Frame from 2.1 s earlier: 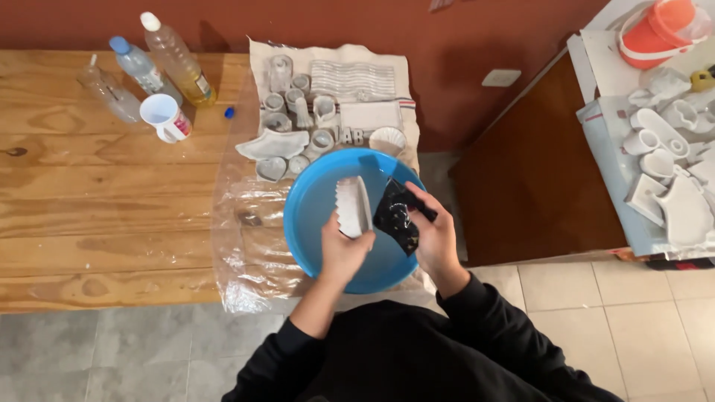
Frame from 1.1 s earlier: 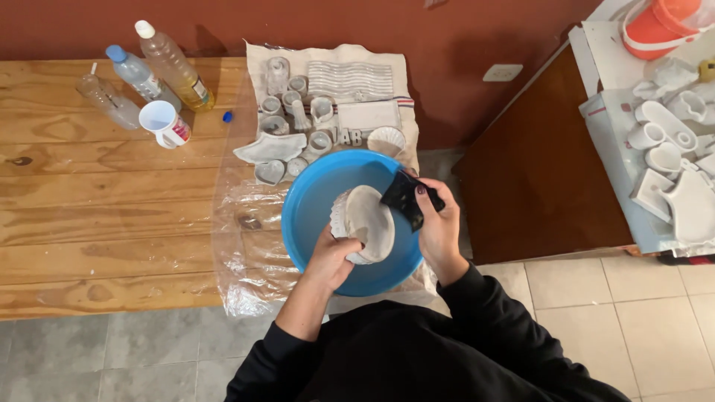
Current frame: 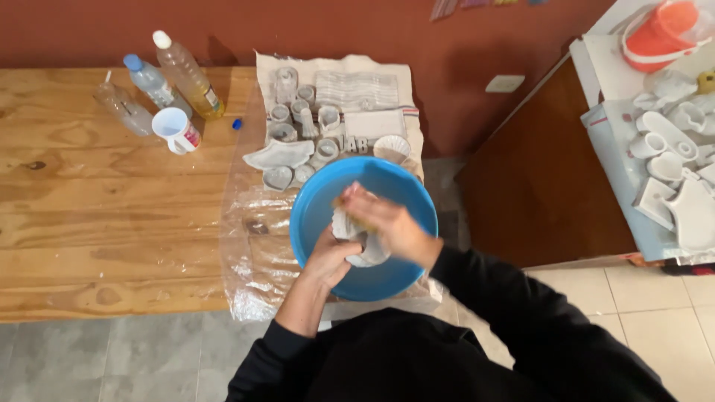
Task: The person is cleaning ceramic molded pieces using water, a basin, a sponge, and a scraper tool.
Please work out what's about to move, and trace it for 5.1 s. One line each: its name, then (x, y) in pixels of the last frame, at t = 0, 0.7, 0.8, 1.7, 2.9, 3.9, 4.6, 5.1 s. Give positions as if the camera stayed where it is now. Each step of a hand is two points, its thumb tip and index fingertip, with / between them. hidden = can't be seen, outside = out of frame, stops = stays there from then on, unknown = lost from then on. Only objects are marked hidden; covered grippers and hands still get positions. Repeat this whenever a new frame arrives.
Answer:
black and yellow sanding sheet: (353, 213) (363, 206) (351, 209) (352, 205) (353, 213) (374, 203) (359, 200) (349, 214)
left hand: (362, 246)/(359, 211) (367, 250)/(360, 215) (367, 244)/(361, 219) (367, 246)/(364, 216) (367, 252)/(364, 230) (367, 240)/(364, 218) (361, 250)/(360, 223) (357, 249)/(356, 216)
right hand: (369, 226)/(342, 207) (381, 218)/(357, 190) (377, 215)/(359, 191) (376, 224)/(355, 200) (380, 228)/(361, 205) (386, 217)/(373, 193) (382, 231)/(354, 218) (377, 233)/(350, 221)

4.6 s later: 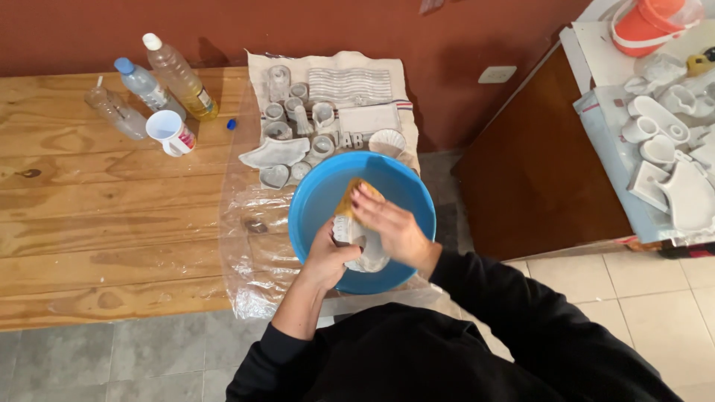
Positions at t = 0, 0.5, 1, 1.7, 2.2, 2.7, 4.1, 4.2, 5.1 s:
white scalloped ceramic dish: (361, 240) (365, 245) (366, 253) (367, 255) (365, 244) (365, 239) (360, 231) (352, 231) (353, 217)
black and yellow sanding sheet: (356, 199) (347, 213) (342, 223) (354, 215) (353, 200) (357, 195) (364, 193) (349, 202) (361, 195)
right hand: (380, 230)/(352, 217) (375, 232)/(348, 220) (377, 232)/(349, 225) (378, 230)/(350, 222) (381, 228)/(354, 212) (377, 221)/(356, 205) (382, 216)/(364, 193) (378, 219)/(358, 196) (377, 217)/(360, 187)

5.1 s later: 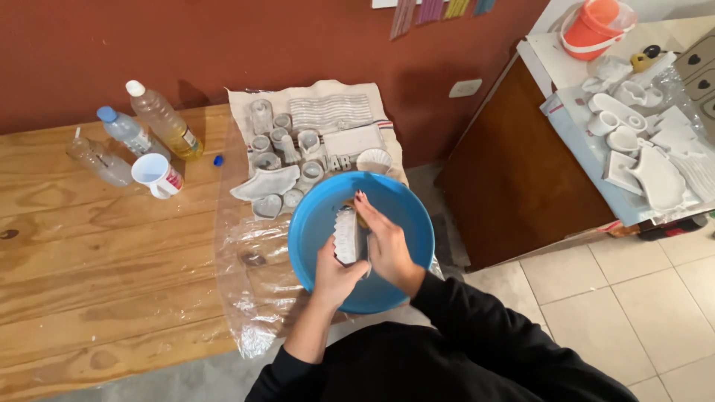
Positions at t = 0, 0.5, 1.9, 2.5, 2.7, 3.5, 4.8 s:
white scalloped ceramic dish: (350, 236) (344, 239) (368, 219) (354, 235) (349, 242) (348, 247) (354, 260)
black and yellow sanding sheet: (356, 212) (350, 214) (380, 203) (382, 213) (353, 224) (369, 197) (330, 241)
left hand: (365, 260)/(358, 235) (362, 256)/(354, 229) (384, 248)/(361, 208) (356, 249)/(342, 221) (356, 249)/(341, 217) (353, 255)/(330, 235) (353, 262)/(339, 234)
right hand: (375, 232)/(355, 205) (374, 236)/(350, 213) (377, 214)/(366, 201) (383, 212)/(375, 194) (364, 234)/(344, 219) (382, 189)/(366, 183) (353, 246)/(329, 234)

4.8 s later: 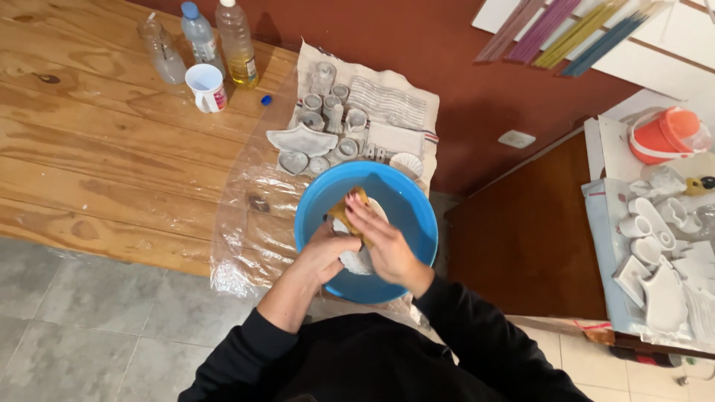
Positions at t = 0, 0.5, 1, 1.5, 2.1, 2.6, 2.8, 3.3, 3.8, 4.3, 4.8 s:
white scalloped ceramic dish: (357, 243) (359, 241) (361, 239) (361, 234) (359, 234) (358, 242) (358, 247) (356, 238) (367, 226) (367, 234) (373, 230)
black and yellow sanding sheet: (347, 213) (354, 210) (364, 206) (402, 194) (366, 203) (349, 216) (343, 219) (353, 213) (370, 196) (375, 205) (387, 212)
left hand: (357, 244)/(353, 214) (364, 247)/(368, 227) (362, 249)/(368, 226) (364, 246)/(363, 220) (372, 246)/(371, 222) (366, 247)/(361, 218) (368, 248)/(363, 216) (374, 253)/(374, 232) (383, 254)/(377, 234) (382, 260)/(380, 240) (382, 260)/(377, 238)
right hand: (366, 229)/(350, 206) (372, 226)/(358, 201) (370, 216)/(365, 191) (421, 193)/(405, 182) (378, 222)/(372, 197) (377, 224)/(361, 198) (373, 224)/(358, 199) (377, 216)/(368, 192) (382, 217)/(379, 187) (381, 220)/(377, 192) (392, 216)/(384, 188)

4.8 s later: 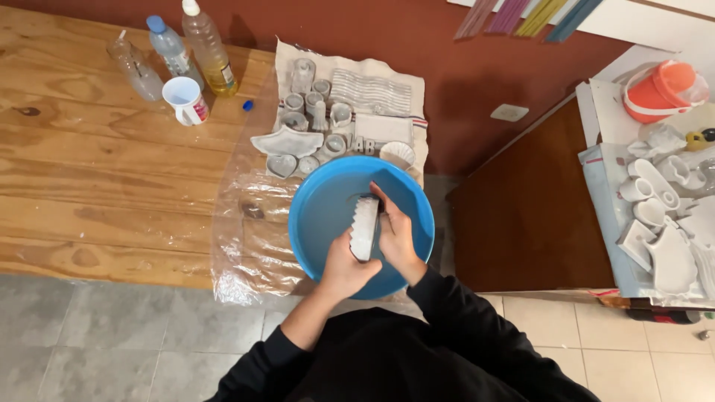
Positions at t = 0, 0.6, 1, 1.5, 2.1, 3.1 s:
black and yellow sanding sheet: (378, 208) (370, 194) (361, 200) (362, 199) (355, 203) (385, 200)
left hand: (377, 257)/(370, 235) (378, 247)/(372, 230) (374, 244)/(372, 232) (367, 242)/(367, 225) (363, 245)/(362, 227) (372, 241)/(366, 217)
right hand: (383, 212)/(372, 184) (379, 212)/(372, 200) (376, 223)/(370, 198) (381, 219)/(366, 197) (379, 221)/(361, 200) (390, 208)/(385, 198)

